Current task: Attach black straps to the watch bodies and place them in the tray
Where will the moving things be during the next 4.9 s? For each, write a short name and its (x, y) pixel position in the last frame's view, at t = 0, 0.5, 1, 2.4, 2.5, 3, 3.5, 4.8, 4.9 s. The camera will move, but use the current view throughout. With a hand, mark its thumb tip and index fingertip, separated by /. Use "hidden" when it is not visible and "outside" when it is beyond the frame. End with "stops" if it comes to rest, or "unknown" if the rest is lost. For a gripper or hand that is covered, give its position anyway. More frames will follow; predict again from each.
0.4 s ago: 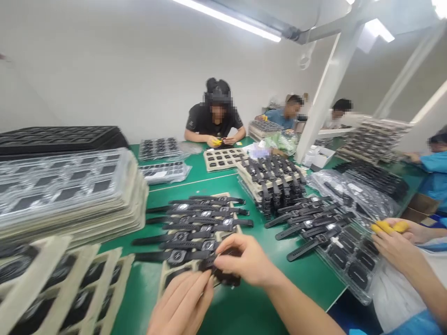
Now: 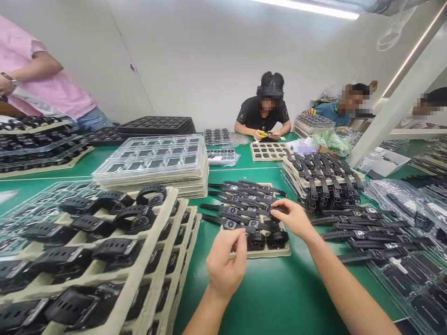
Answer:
black smartwatch with strap: (276, 218) (270, 225) (273, 223) stops
black smartwatch with strap: (254, 225) (254, 225) (253, 233) (273, 241) (272, 241) (262, 248) (266, 243) (265, 276) (266, 278)
left hand: (241, 238)/(248, 234) (234, 239)/(241, 235) (238, 237)/(245, 235) (264, 241)/(262, 258) (262, 241)/(260, 257) (267, 250)/(271, 240) (261, 240)/(264, 241) (273, 246)/(277, 262) (275, 246)/(279, 264)
right hand: (274, 213)/(274, 209) (264, 223)/(263, 221) (263, 217)/(264, 218) (281, 219)/(278, 243) (280, 224)/(280, 248) (267, 233)/(277, 255) (285, 234)/(266, 241) (270, 238)/(269, 248) (273, 232)/(273, 241)

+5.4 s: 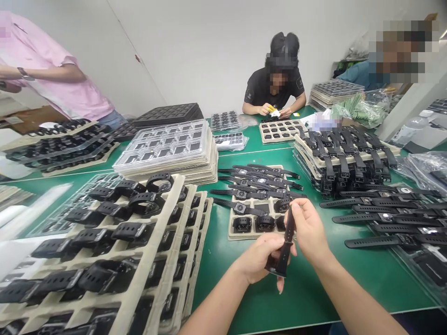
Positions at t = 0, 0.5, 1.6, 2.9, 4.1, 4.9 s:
black smartwatch with strap: (281, 256) (285, 250) (268, 231) (274, 231) (273, 231) (273, 227)
left hand: (288, 240)/(293, 256) (292, 243)/(292, 257) (264, 224)/(270, 224) (272, 231)/(275, 221) (269, 229)/(275, 219) (269, 224)/(268, 217)
right hand: (291, 201)/(291, 210) (293, 203)/(290, 204) (268, 226)/(261, 216) (284, 220)/(274, 211) (282, 222)/(272, 227) (281, 221)/(275, 214)

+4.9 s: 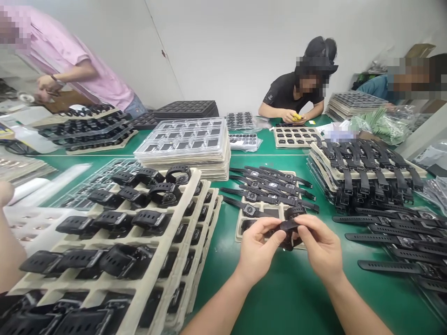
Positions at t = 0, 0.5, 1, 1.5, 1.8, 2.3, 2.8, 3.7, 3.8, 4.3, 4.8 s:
black smartwatch with strap: (289, 234) (290, 237) (288, 237) (287, 238) (296, 243) (298, 243) (301, 248) (300, 244) (300, 244) (302, 219) (271, 215)
left hand: (286, 231)/(284, 224) (287, 237)/(288, 228) (286, 236)/(287, 224) (287, 236)/(286, 224) (287, 234)/(291, 226) (282, 237)/(286, 242) (295, 246)/(297, 241) (285, 242)/(288, 255) (285, 242)/(287, 256) (292, 247)/(286, 261) (301, 260)/(290, 270)
right hand: (298, 229)/(292, 222) (295, 233)/(290, 234) (295, 233)/(291, 230) (288, 233)/(282, 217) (293, 223)/(285, 220) (285, 233)/(292, 230) (292, 237)/(290, 236) (288, 236)/(294, 229) (287, 236)/(295, 226) (293, 210)/(297, 206) (266, 212)/(265, 211)

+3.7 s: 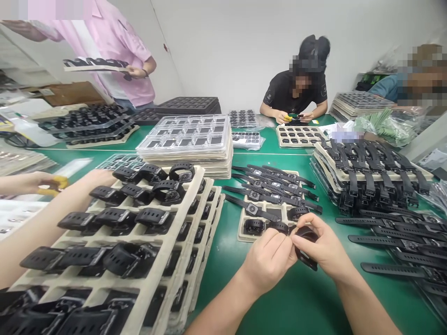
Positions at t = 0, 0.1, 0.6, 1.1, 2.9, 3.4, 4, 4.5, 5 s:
black smartwatch with strap: (305, 246) (306, 246) (308, 219) (277, 214) hidden hidden (276, 211) stops
black smartwatch with strap: (251, 208) (251, 208) (251, 208) (251, 208) hidden hidden (292, 238) (289, 240) (283, 246)
left hand: (289, 242)/(292, 256) (290, 243)/(291, 257) (296, 248)/(289, 262) (306, 262)/(294, 270) unknown
right hand: (292, 237)/(298, 230) (291, 237)/(299, 227) (298, 210)/(301, 206) (268, 211)/(268, 210) unknown

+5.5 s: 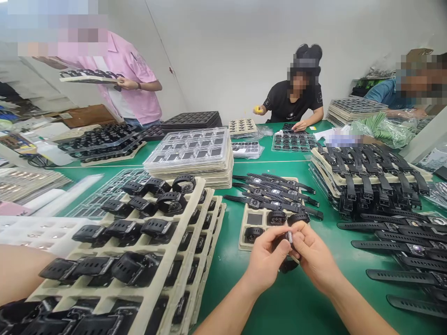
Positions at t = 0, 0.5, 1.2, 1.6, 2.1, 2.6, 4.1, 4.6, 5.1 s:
black smartwatch with strap: (288, 253) (290, 259) (297, 268) (300, 260) (300, 241) (300, 241) (296, 246) (293, 243) (296, 248)
left hand: (289, 240)/(295, 232) (297, 246)/(304, 249) (304, 253)/(312, 275) (306, 255)/(309, 263) (294, 253)/(302, 240) (291, 251)/(302, 245) (290, 244)/(284, 223) (291, 245)/(293, 231) (294, 251)/(295, 239)
right hand: (294, 232)/(292, 238) (298, 234)/(284, 233) (313, 215)/(310, 226) (314, 216)/(310, 216) (305, 222)/(299, 227) (304, 227)/(297, 231) (297, 235)/(295, 240) (292, 238)/(283, 236) (311, 239)/(300, 216)

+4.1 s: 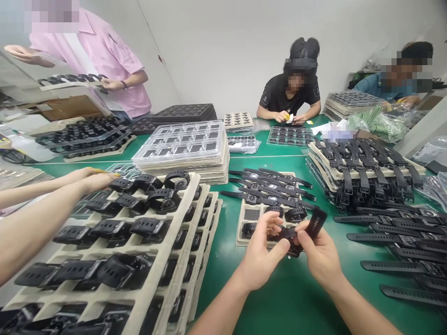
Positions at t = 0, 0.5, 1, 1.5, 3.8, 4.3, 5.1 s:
black smartwatch with strap: (295, 242) (292, 239) (295, 244) (298, 244) (295, 222) (300, 240) (250, 212)
left hand: (288, 241)/(282, 219) (289, 241)/(291, 227) (293, 247)/(294, 234) (291, 245)/(292, 232) (291, 244)/(286, 252) (289, 254)/(288, 265) (296, 269)/(299, 282)
right hand: (296, 231)/(293, 236) (290, 234)/(282, 231) (310, 235)/(299, 212) (310, 232)/(298, 237) unknown

